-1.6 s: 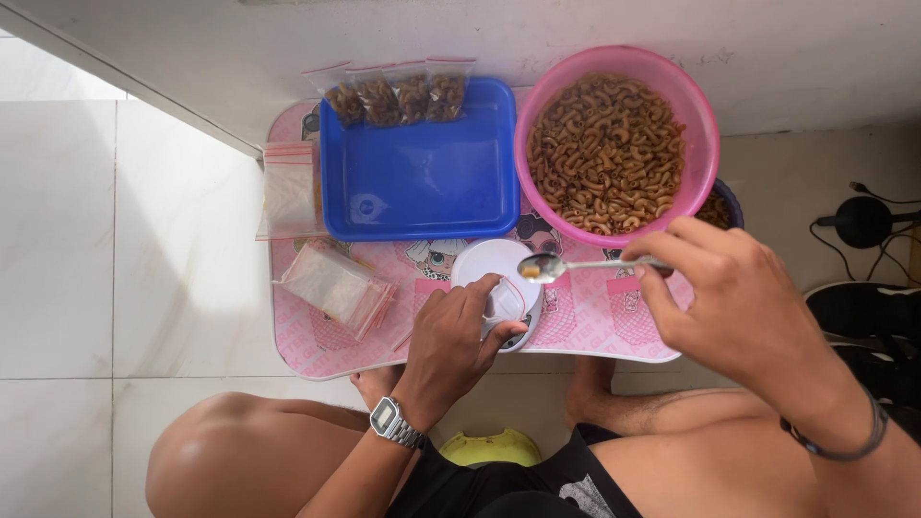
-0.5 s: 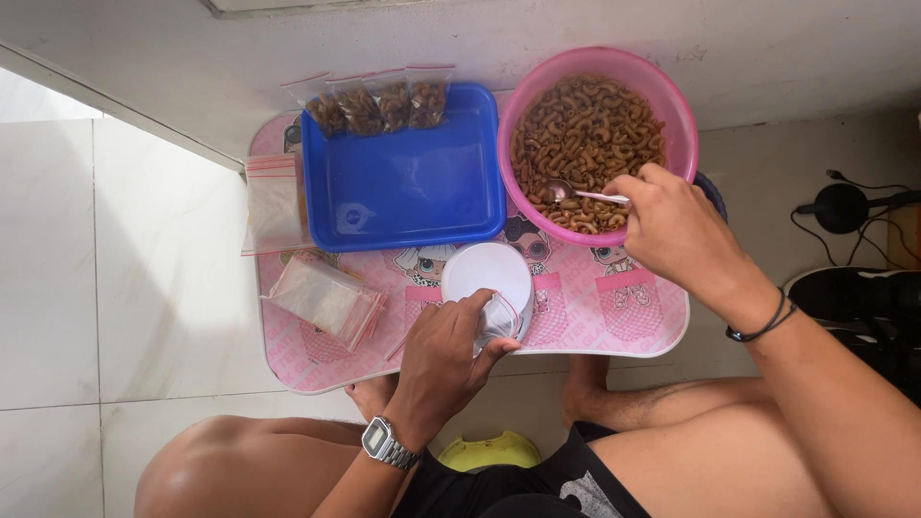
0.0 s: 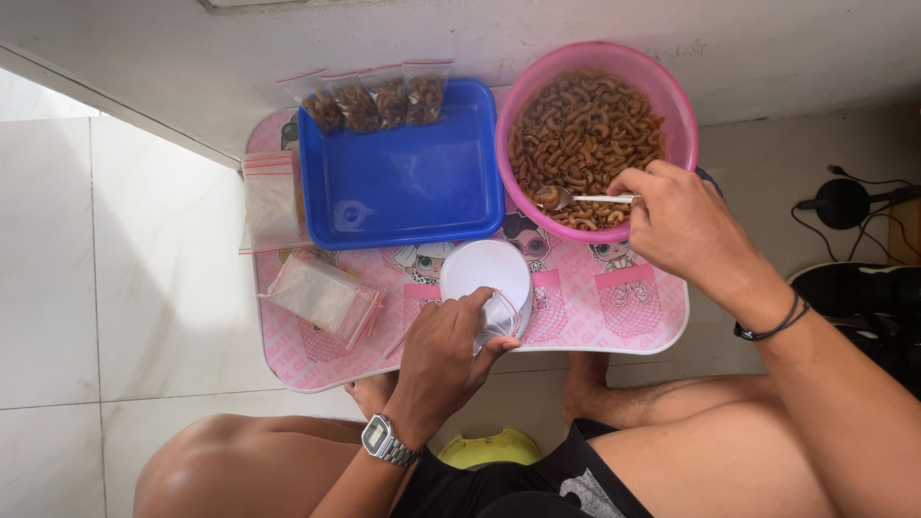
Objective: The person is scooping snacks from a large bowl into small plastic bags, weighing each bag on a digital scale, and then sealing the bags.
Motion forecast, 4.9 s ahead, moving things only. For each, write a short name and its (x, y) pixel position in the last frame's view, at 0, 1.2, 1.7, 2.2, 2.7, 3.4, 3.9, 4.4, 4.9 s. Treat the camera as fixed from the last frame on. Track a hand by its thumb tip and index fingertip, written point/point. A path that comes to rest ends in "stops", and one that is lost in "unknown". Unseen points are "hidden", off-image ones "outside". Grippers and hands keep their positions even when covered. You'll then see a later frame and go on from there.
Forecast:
metal spoon: (590, 199) (607, 207) (579, 280) (562, 298) (604, 190) (583, 193) (585, 196) (590, 202) (603, 201)
right hand: (638, 204)/(616, 201) (664, 210)/(633, 205) (649, 278)/(615, 270) (625, 292)/(572, 301) (661, 202)/(631, 185) (627, 202)/(604, 195) (634, 205)/(611, 198) (639, 207)/(620, 201) (660, 204)/(633, 196)

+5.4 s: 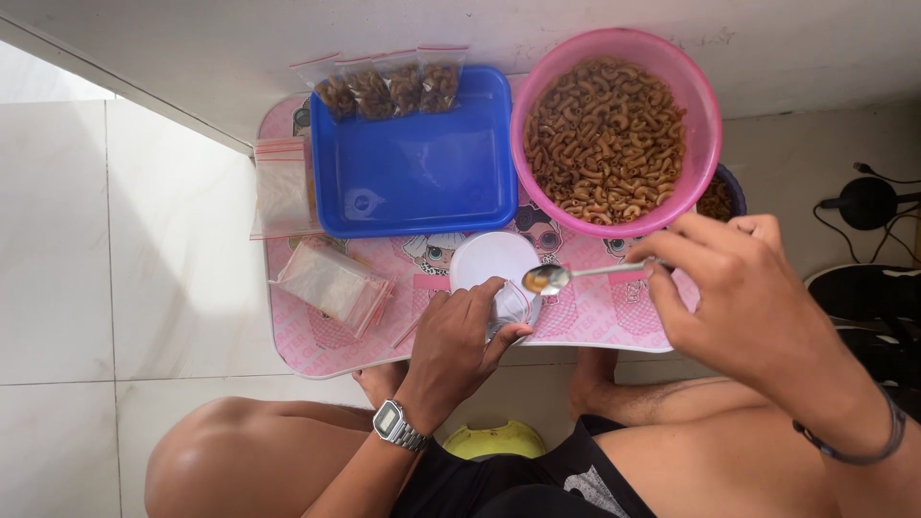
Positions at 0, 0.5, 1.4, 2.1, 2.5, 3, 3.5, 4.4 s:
metal spoon: (593, 270) (578, 277) (615, 191) (617, 196) (618, 205) (627, 206) (596, 265) (625, 179)
right hand: (660, 270)/(630, 263) (667, 282)/(607, 273) (674, 197)/(633, 195) (685, 200)/(636, 199) (689, 211)/(641, 206) (696, 216)/(647, 209) (683, 273)/(632, 262) (679, 197)/(653, 181)

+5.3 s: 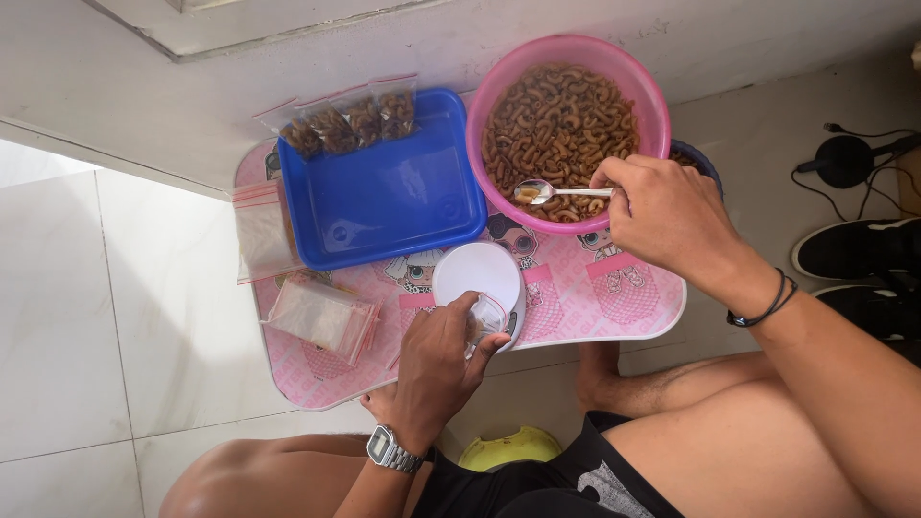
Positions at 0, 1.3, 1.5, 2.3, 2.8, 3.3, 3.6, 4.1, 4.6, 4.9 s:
metal spoon: (570, 191) (545, 285) (520, 310) (580, 190) (568, 201) (584, 197) (584, 197) (582, 198) (552, 273) (511, 317)
right hand: (625, 190)/(599, 193) (602, 279)/(585, 270) (585, 312)/(544, 304) (640, 198)/(605, 181) (622, 198)/(594, 201) (640, 197)/(609, 193) (640, 197)/(609, 194) (639, 196)/(615, 196) (616, 261)/(594, 257) (566, 326)/(536, 318)

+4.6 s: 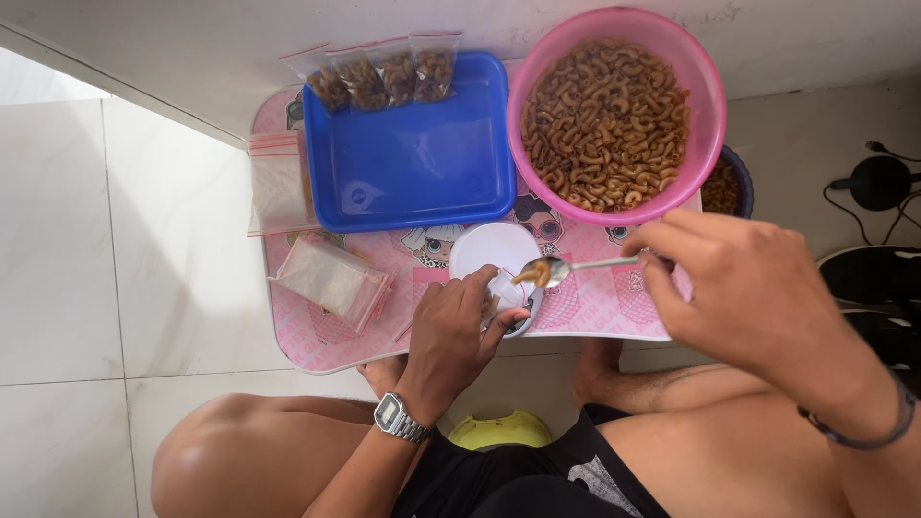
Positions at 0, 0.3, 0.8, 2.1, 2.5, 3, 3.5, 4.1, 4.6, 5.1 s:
metal spoon: (587, 265) (543, 306) (616, 185) (597, 175) (604, 171) (597, 220) (557, 262) (602, 174) (594, 177) (605, 177)
left hand: (525, 315)/(496, 275) (523, 321)/(499, 279) (520, 329)/(496, 283) (530, 334)/(504, 284) (530, 335)/(506, 285) (519, 317)/(491, 277) (517, 314)/(491, 276) (527, 323)/(495, 278) (525, 323)/(496, 278) (525, 314)/(494, 270)
right hand: (659, 260)/(635, 254) (599, 323)/(570, 311) (686, 192)/(664, 184) (628, 189)/(620, 177) (642, 184)/(629, 175) (646, 219)/(638, 214) (623, 252)/(592, 256) (645, 189)/(624, 179) (652, 188)/(625, 178) (661, 185)/(636, 178)

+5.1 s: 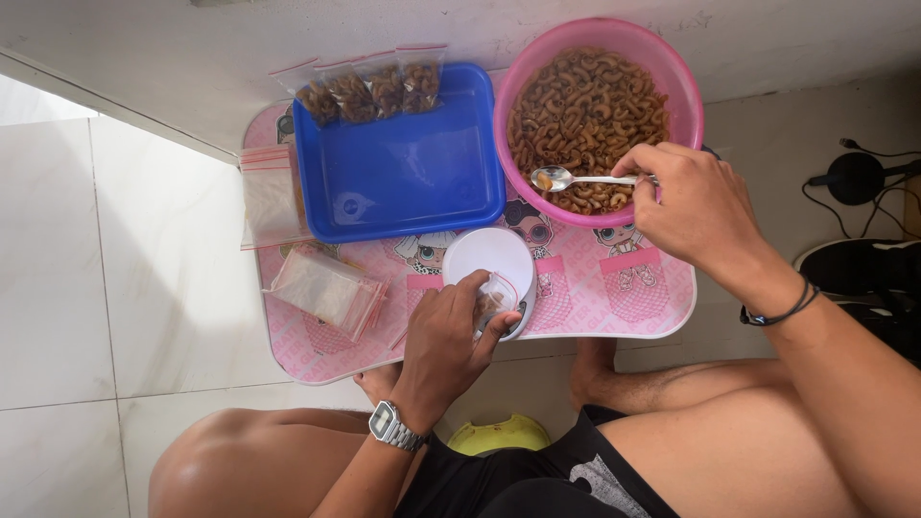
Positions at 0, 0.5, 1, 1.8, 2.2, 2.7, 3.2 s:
metal spoon: (591, 180) (584, 206) (554, 222) (599, 165) (589, 169) (592, 171) (599, 177)
small clear zip bag: (494, 298) (485, 262) (487, 254) (503, 251) (494, 243) (492, 262) (491, 258)
left hand: (519, 315)/(487, 274) (511, 278)/(482, 244) (509, 267)/(484, 235) (535, 270)/(504, 219) (523, 262)/(492, 212) (518, 283)/(491, 233) (515, 275)/(489, 238)
right hand: (646, 186)/(621, 179) (648, 201)/(621, 201) (638, 223)/(584, 213) (641, 174)/(631, 168) (629, 174)/(620, 173) (634, 173)/(615, 168) (661, 173)/(632, 174)

